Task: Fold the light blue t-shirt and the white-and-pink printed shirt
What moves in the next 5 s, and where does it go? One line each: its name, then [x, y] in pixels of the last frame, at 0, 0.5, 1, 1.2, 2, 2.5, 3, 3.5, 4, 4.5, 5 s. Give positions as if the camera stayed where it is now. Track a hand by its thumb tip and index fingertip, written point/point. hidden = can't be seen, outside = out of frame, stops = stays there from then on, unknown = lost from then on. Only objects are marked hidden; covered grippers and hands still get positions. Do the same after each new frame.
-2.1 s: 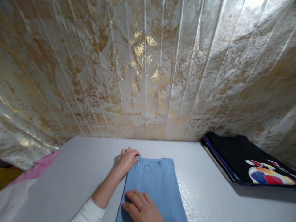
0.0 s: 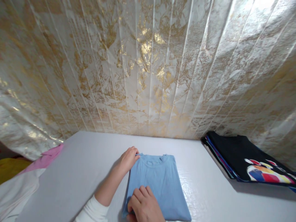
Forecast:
light blue t-shirt: [156, 184] [156, 184] [153, 183] [153, 183] [154, 185] [155, 186] [157, 188] [158, 188] [157, 188] [157, 189] [157, 190]
left hand: [138, 156]/[139, 157] [139, 156]/[139, 156] [141, 155]/[139, 155] [142, 155]/[142, 150] [165, 176]/[170, 164] [165, 177]/[172, 166] [166, 181]/[171, 168] [178, 210]/[183, 188] outside outside/[183, 221] [129, 215]/[126, 218]
right hand: [123, 215]/[130, 209] outside/[127, 214] [166, 165]/[160, 160] [175, 162]/[169, 158] [187, 212]/[183, 201] [184, 209]/[182, 204] outside/[188, 215] [188, 172]/[184, 171] [172, 158]/[174, 160] [175, 161]/[173, 157] [157, 201]/[160, 179]

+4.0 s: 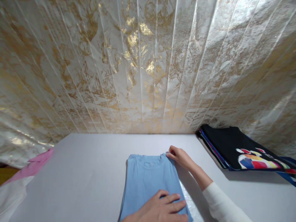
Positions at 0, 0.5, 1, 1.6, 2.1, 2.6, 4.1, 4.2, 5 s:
left hand: outside/[186, 220] outside/[178, 214] [124, 215]/[121, 218] [118, 210]/[127, 198] [142, 210]/[146, 186] [144, 206]/[140, 179] [141, 178]/[137, 161] [141, 177]/[137, 160] [142, 177]/[139, 160]
right hand: [167, 154]/[169, 155] [170, 157]/[168, 152] [153, 198]/[155, 175] [150, 206]/[151, 177] [155, 195]/[155, 173] [131, 159]/[131, 157] [153, 166]/[147, 157] [158, 174]/[154, 162] [176, 162]/[174, 156]

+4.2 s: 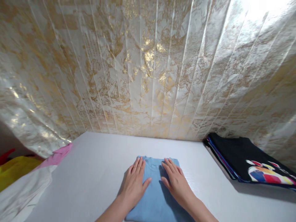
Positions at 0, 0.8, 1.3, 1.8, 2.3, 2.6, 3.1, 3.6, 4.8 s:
left hand: [149, 177]/[145, 161] [150, 177]/[147, 161] [159, 194]/[161, 174] outside/[184, 204] [172, 185]/[176, 171] [161, 184]/[166, 168] [140, 166]/[142, 158] [141, 154]/[143, 156] [137, 161]/[145, 157]
right hand: [165, 176]/[161, 164] [183, 166]/[180, 161] [176, 161]/[178, 164] [179, 160]/[180, 160] [171, 198]/[170, 179] [173, 194]/[172, 174] [161, 180]/[163, 165] [145, 205]/[144, 177] [149, 187]/[148, 168]

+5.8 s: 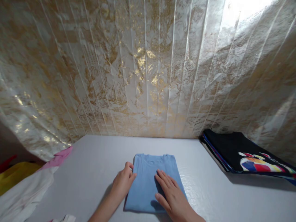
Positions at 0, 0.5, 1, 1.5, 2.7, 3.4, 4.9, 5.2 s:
light blue t-shirt: [156, 182] [155, 182] [155, 182] [155, 182] [156, 191] [157, 188] stops
left hand: [134, 173]/[134, 170] [137, 175]/[139, 165] [143, 178]/[143, 163] [147, 203]/[149, 180] outside/[189, 218] [127, 199]/[130, 192] [127, 194]/[134, 186] [144, 186]/[144, 170]
right hand: [155, 195]/[155, 176] [156, 193]/[156, 174] [158, 188]/[158, 170] [159, 195]/[159, 173] [175, 161]/[172, 161] [161, 164]/[156, 162] [139, 159]/[137, 158] [153, 163]/[149, 157]

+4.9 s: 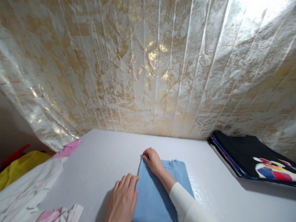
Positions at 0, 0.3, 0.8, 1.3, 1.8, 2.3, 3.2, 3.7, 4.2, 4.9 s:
light blue t-shirt: [164, 187] [164, 187] [164, 187] [164, 187] [164, 187] [164, 187] [162, 191] [205, 180] [261, 155] [260, 157]
left hand: [133, 190]/[140, 182] [150, 183]/[150, 167] [154, 176]/[152, 160] [156, 179]/[154, 163] [152, 181]/[151, 166] [152, 193]/[154, 176] [142, 188]/[144, 179] [185, 172]/[180, 153] [257, 153]/[249, 146] [250, 167]/[245, 156]
right hand: [145, 156]/[143, 155] [160, 161]/[155, 155] [170, 186]/[170, 168] [168, 173]/[173, 159] [166, 185]/[170, 167] [160, 201]/[163, 177] [183, 188]/[180, 181] [224, 165]/[212, 158] [285, 154]/[275, 154] outside/[281, 156]

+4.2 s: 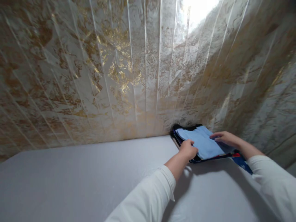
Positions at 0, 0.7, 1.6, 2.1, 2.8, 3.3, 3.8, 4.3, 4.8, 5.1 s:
left hand: [198, 142]/[194, 137] [196, 154]/[194, 145] [196, 163]/[201, 159] [200, 154]/[196, 144] [188, 142]/[182, 134] [143, 182]/[145, 165] outside outside/[132, 205] outside [26, 209]/[21, 218]
right hand: [215, 137]/[211, 139] [222, 140]/[215, 138] [185, 131]/[181, 128] [200, 141]/[200, 137] [200, 138]/[205, 136] [188, 147]/[188, 140] [134, 189]/[133, 172] [133, 188]/[132, 173] [150, 179]/[147, 180] [186, 179]/[185, 183]

